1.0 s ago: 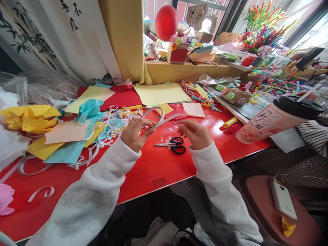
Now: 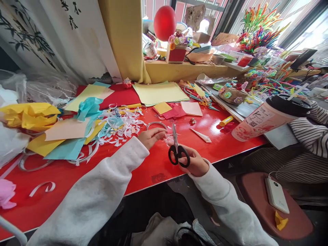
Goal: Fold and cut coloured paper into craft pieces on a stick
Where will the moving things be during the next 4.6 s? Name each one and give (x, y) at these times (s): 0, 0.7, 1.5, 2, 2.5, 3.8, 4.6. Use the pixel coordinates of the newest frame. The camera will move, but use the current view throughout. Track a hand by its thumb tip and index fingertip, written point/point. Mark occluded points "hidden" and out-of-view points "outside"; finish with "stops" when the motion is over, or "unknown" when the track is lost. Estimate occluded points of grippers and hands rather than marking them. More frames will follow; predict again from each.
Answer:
black-handled scissors: (177, 148) (176, 145) (166, 132) (164, 135) stops
left hand: (165, 133)/(168, 133) (156, 123)/(162, 126) (158, 135)/(159, 129) (156, 135)/(158, 133) (158, 136)/(156, 135) stops
right hand: (179, 160)/(170, 145) (171, 158)/(163, 139) (173, 137)/(170, 120) (172, 138)/(168, 122) stops

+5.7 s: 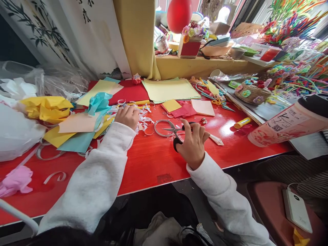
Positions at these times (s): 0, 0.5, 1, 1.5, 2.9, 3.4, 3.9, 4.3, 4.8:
black-handled scissors: (175, 133) (175, 134) (177, 135) (178, 133) (234, 133) (234, 132) (236, 132) (232, 131) (230, 135)
peach paper square: (203, 107) (203, 107) (203, 107) (203, 107) (203, 107) (210, 105) (217, 103) (222, 84) (174, 99)
left hand: (138, 115)/(138, 114) (137, 117)/(136, 116) (133, 118)/(136, 119) (133, 122)/(134, 123) (193, 114)/(193, 110) unknown
right hand: (182, 138)/(183, 120) (179, 139)/(181, 121) (183, 140)/(184, 122) (183, 140)/(184, 123) (233, 138)/(243, 130) (233, 138)/(248, 129) (235, 138)/(243, 133) (233, 137)/(241, 131) (242, 149)/(244, 141)

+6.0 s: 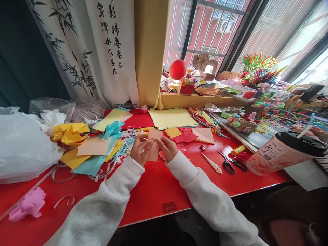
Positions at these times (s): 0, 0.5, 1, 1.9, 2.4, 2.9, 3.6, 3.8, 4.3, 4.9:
peach paper square: (154, 144) (155, 146) (154, 150) (155, 153) (155, 153) (154, 154) (154, 155) (154, 155) (157, 160) (161, 147)
left hand: (151, 143)/(155, 140) (152, 139)/(149, 138) (152, 141)/(151, 141) (152, 142)/(150, 143) (152, 141)/(150, 144) (153, 141)/(149, 146) (151, 140)/(148, 143) (151, 141)/(148, 143) (158, 150)/(150, 156) (156, 145)/(153, 153)
right hand: (157, 140)/(156, 144) (157, 140)/(156, 143) (157, 142)/(155, 143) (159, 141)/(159, 146) (158, 141)/(158, 145) (158, 141)/(158, 146) (158, 141)/(158, 146) (158, 141)/(158, 146) (154, 145)/(155, 143) (166, 135)/(165, 137)

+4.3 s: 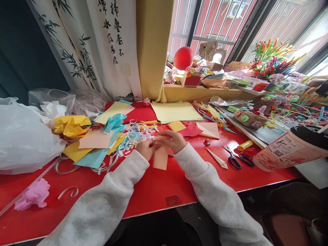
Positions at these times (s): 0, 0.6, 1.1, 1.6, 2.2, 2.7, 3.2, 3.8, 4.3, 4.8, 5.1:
peach paper square: (161, 154) (165, 141) (162, 138) (162, 137) (165, 135) (164, 137) (164, 138) (166, 137) (164, 160) (171, 145) (171, 146)
left hand: (162, 144)/(153, 150) (160, 138)/(156, 147) (164, 143)/(155, 129) (162, 139)/(159, 137) (162, 140)/(159, 148) (164, 144)/(161, 145) (164, 144)/(159, 147) (163, 142)/(160, 144) (164, 148)/(159, 150) (167, 147)/(160, 152) (165, 145)/(159, 153)
right hand: (157, 139)/(158, 136) (170, 128)/(169, 131) (160, 135)/(165, 141) (164, 132)/(164, 137) (169, 129)/(166, 133) (166, 131)/(164, 135) (166, 132)/(164, 136) (166, 131)/(167, 137) (157, 143)/(159, 142) (171, 129)/(173, 131) (169, 128)/(171, 131)

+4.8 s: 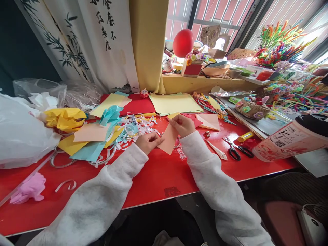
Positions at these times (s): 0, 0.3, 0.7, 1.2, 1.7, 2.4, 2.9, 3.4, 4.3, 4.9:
peach paper square: (169, 137) (169, 138) (163, 130) (159, 137) (160, 140) (163, 143) (162, 144) (162, 148) (158, 141) (157, 146)
left hand: (165, 139)/(158, 144) (163, 137)/(157, 146) (155, 129)/(150, 140) (162, 136)/(158, 125) (155, 128)/(156, 124) (160, 134)/(162, 129) (161, 136)/(160, 132) (162, 140)/(161, 138) (158, 131)/(154, 134) (159, 134)/(154, 136)
right hand: (170, 120)/(172, 123) (168, 119)/(169, 123) (166, 122)/(167, 125) (158, 128)/(163, 134) (166, 127)/(163, 123) (165, 125)/(164, 128) (162, 127)/(162, 129) (161, 131)/(161, 132) (163, 130)/(161, 130) (160, 131)/(155, 127)

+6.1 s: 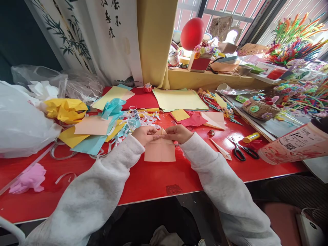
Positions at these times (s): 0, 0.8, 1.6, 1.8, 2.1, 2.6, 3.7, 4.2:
peach paper square: (160, 146) (160, 150) (163, 152) (163, 153) (163, 152) (163, 144) (163, 147) (161, 148)
right hand: (161, 137)/(161, 139) (159, 145)/(165, 145) (161, 143)/(166, 143) (161, 144)/(167, 145) (161, 144)/(168, 144) (162, 136)/(168, 137) (161, 139)/(171, 138) (163, 135)/(165, 141)

